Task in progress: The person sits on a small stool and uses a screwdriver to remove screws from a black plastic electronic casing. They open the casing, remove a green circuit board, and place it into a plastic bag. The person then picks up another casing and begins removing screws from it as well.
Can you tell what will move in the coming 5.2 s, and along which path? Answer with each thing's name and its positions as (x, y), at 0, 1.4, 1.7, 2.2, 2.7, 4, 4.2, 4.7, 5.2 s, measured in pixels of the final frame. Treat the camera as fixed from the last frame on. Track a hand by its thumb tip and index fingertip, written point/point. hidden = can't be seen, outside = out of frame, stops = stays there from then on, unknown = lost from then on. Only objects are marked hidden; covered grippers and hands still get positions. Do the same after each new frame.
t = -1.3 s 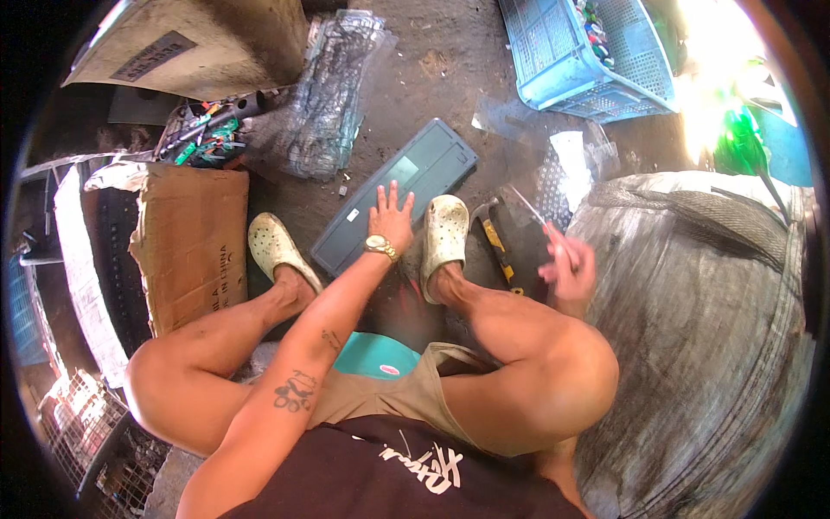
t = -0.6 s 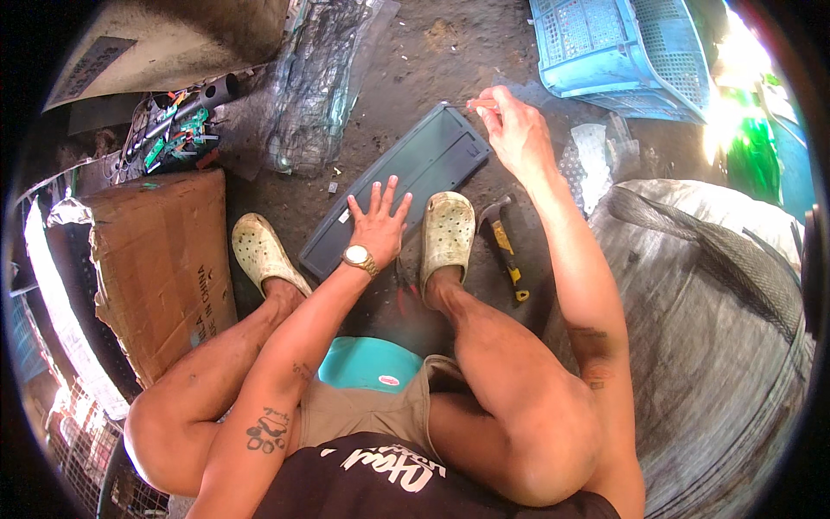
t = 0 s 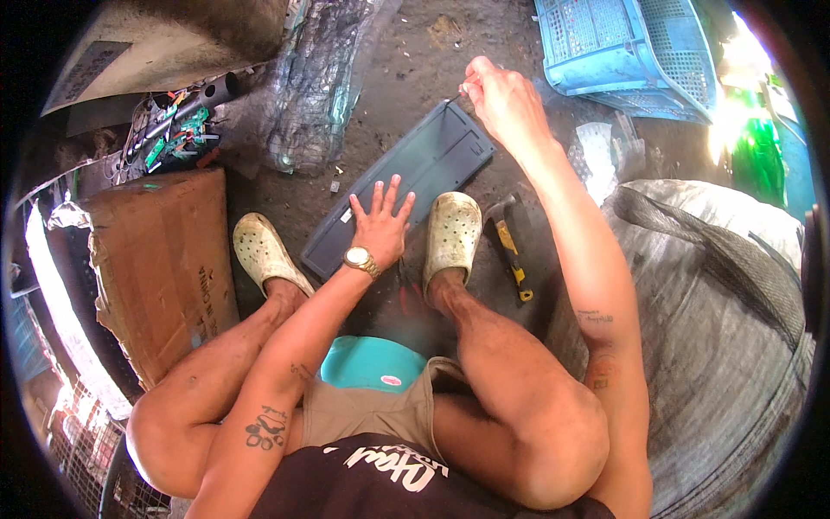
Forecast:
orange-handled screwdriver: (464, 91) (457, 86) (448, 69) (413, 121) hidden (452, 112) (391, 190) (343, 242) (348, 237)
left hand: (404, 225)/(411, 195) (456, 102)/(457, 94) (440, 84)/(439, 75) (416, 135)/(416, 126) (409, 141)/(406, 136) (408, 131)/(409, 114) (391, 171)/(378, 147) (380, 174)/(361, 153) (340, 185)/(338, 175)
right hand: (471, 83)/(475, 74) (466, 87)/(472, 73) (470, 65)/(483, 54) (422, 114)/(423, 103) (405, 132)/(413, 120) (459, 98)/(464, 82) (453, 141)/(460, 118) (375, 249)/(369, 231) (361, 226)/(362, 217)

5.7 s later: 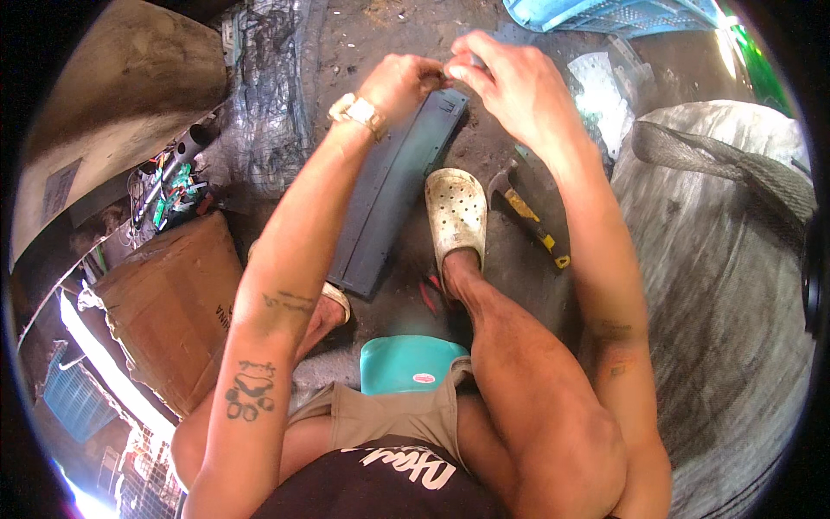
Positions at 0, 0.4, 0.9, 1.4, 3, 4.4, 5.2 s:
orange-handled screwdriver: (449, 71) (442, 66) (432, 68) hidden hidden (494, 101) (472, 100)
left hand: (451, 83)/(444, 74) (442, 81)/(437, 76) (432, 84)/(434, 79) (430, 86)/(428, 80) (413, 150)/(413, 142) (394, 180)/(376, 152) (478, 117)/(486, 94)
right hand: (454, 68)/(463, 49) (442, 63)/(443, 54) (434, 64)/(436, 55) (441, 77)/(449, 64) (397, 151)/(392, 139) (514, 107)/(512, 96) (469, 98)/(471, 74)

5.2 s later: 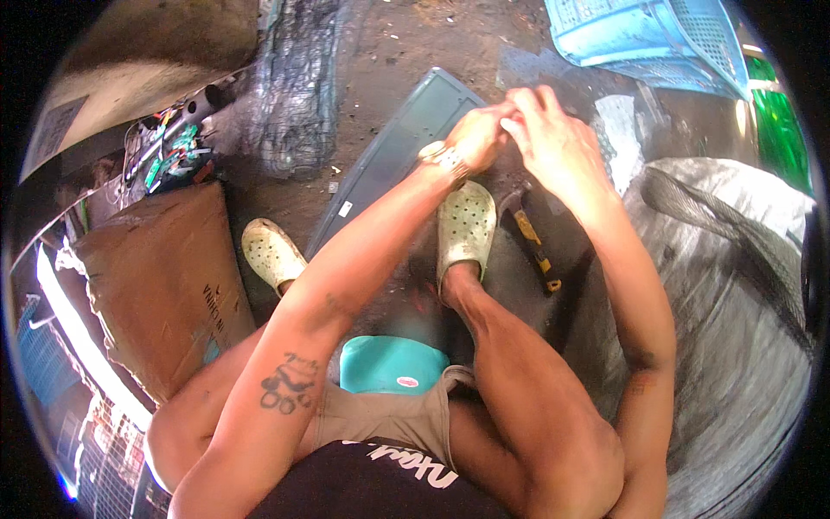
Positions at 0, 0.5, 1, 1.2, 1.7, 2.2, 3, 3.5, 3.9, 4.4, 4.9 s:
black plastic keyboard casing: (393, 176) (393, 176) (393, 176) (393, 176) (393, 176) (393, 176) (393, 176) (406, 171) (412, 163) (409, 102) (407, 98)
orange-handled screwdriver: (507, 119) (513, 113) (511, 109) (529, 100) (492, 172) (481, 167) (478, 164) (541, 183) (519, 237) (510, 163) (446, 61)
left hand: (506, 136)/(518, 115) (507, 121)/(511, 115) (504, 124)/(505, 116) (505, 102)/(515, 77) (401, 207)/(388, 170) (483, 184)/(491, 163) (476, 176)/(479, 156) (380, 166)/(350, 155) (377, 149)/(359, 156) (375, 86)/(347, 76) (403, 141)/(372, 105)
right hand: (511, 119)/(516, 96) (533, 124)/(538, 113) (526, 119)/(524, 95) (550, 118)/(552, 99) (508, 190)/(511, 179) (474, 189)/(478, 167) (487, 170)/(495, 155) (535, 218)/(547, 190) (523, 254)/(519, 238) (522, 191)/(528, 174) (461, 65)/(460, 52)

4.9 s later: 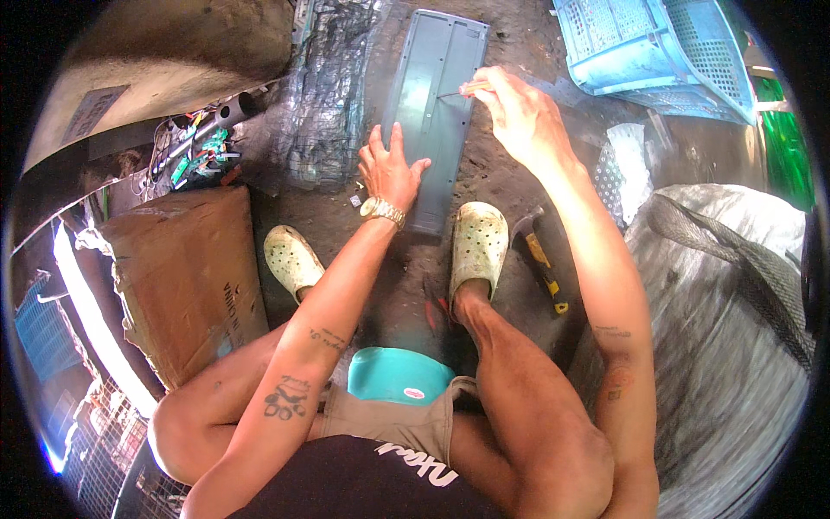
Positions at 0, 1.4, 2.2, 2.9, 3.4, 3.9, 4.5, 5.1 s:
orange-handled screwdriver: (468, 90) (433, 80) (440, 78) (515, 88) (495, 111) (483, 118) (473, 123) (442, 78)
left hand: (424, 162)/(396, 125) (436, 94)/(439, 84) (446, 94)/(442, 89) (430, 101)/(432, 92) (410, 100)/(403, 69) (480, 133)/(492, 113) (479, 134)/(481, 125) (443, 93)/(437, 88)
right hand: (482, 94)/(482, 82) (444, 81)/(441, 66) (447, 85)/(456, 70) (524, 89)/(526, 84) (512, 113)/(516, 108) (489, 124)/(499, 117) (496, 128)/(493, 109) (448, 77)/(450, 63)

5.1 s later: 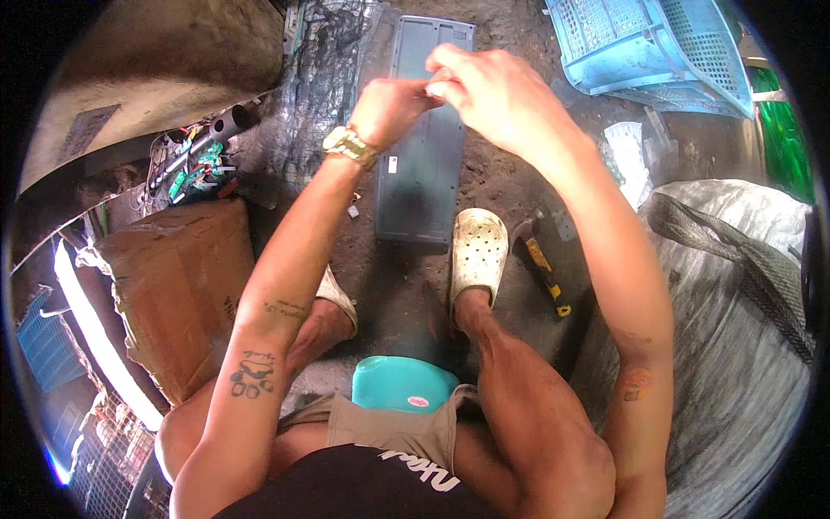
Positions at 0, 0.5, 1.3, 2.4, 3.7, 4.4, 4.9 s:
orange-handled screwdriver: (434, 84) (383, 100) hidden (417, 97) hidden (444, 157) (529, 182)
left hand: (437, 100)/(431, 95) (386, 112)/(392, 107) (387, 118)/(384, 116) (420, 124)/(415, 122) (425, 149)/(428, 141) (428, 161)/(424, 139) (397, 198)/(383, 203)
right hand: (441, 85)/(442, 69) (391, 101)/(387, 88) (368, 107)/(360, 93) (420, 102)/(423, 86) (429, 149)/(426, 135) (469, 177)/(465, 159) (526, 212)/(536, 189)

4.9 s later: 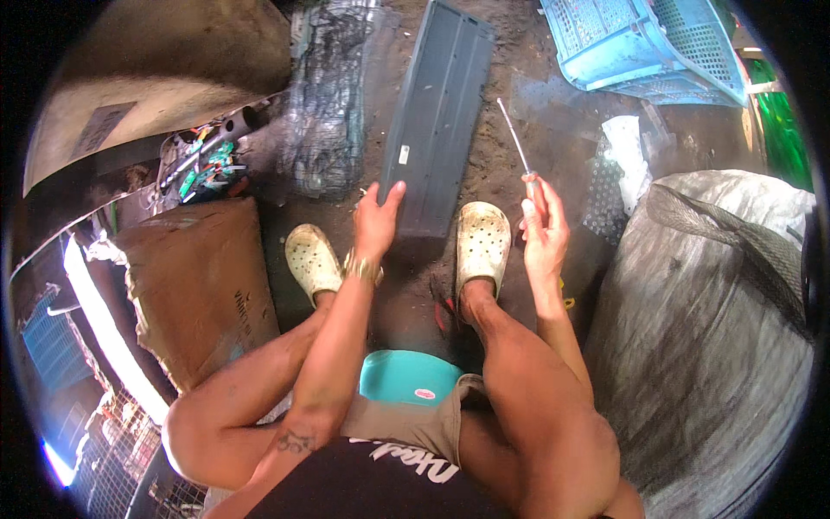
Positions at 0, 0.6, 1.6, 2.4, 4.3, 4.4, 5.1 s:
black plastic keyboard casing: (437, 119) (446, 137) (429, 140) (434, 136) (392, 168) stops
orange-handled screwdriver: (529, 175) (533, 172) (530, 171) (525, 160) (465, 116) (465, 112) hidden
left hand: (402, 193)/(389, 200) (408, 209)/(407, 216) (452, 208)/(445, 207) (449, 204)/(426, 192) (438, 185)/(432, 188) (439, 182)/(431, 183) (456, 126)/(458, 118)
right hand: (527, 204)/(536, 181) (549, 197)/(555, 184) (549, 180)/(550, 168) (522, 152)/(532, 129) (471, 112)/(475, 103) (469, 111)/(474, 102) (442, 102)/(442, 84)

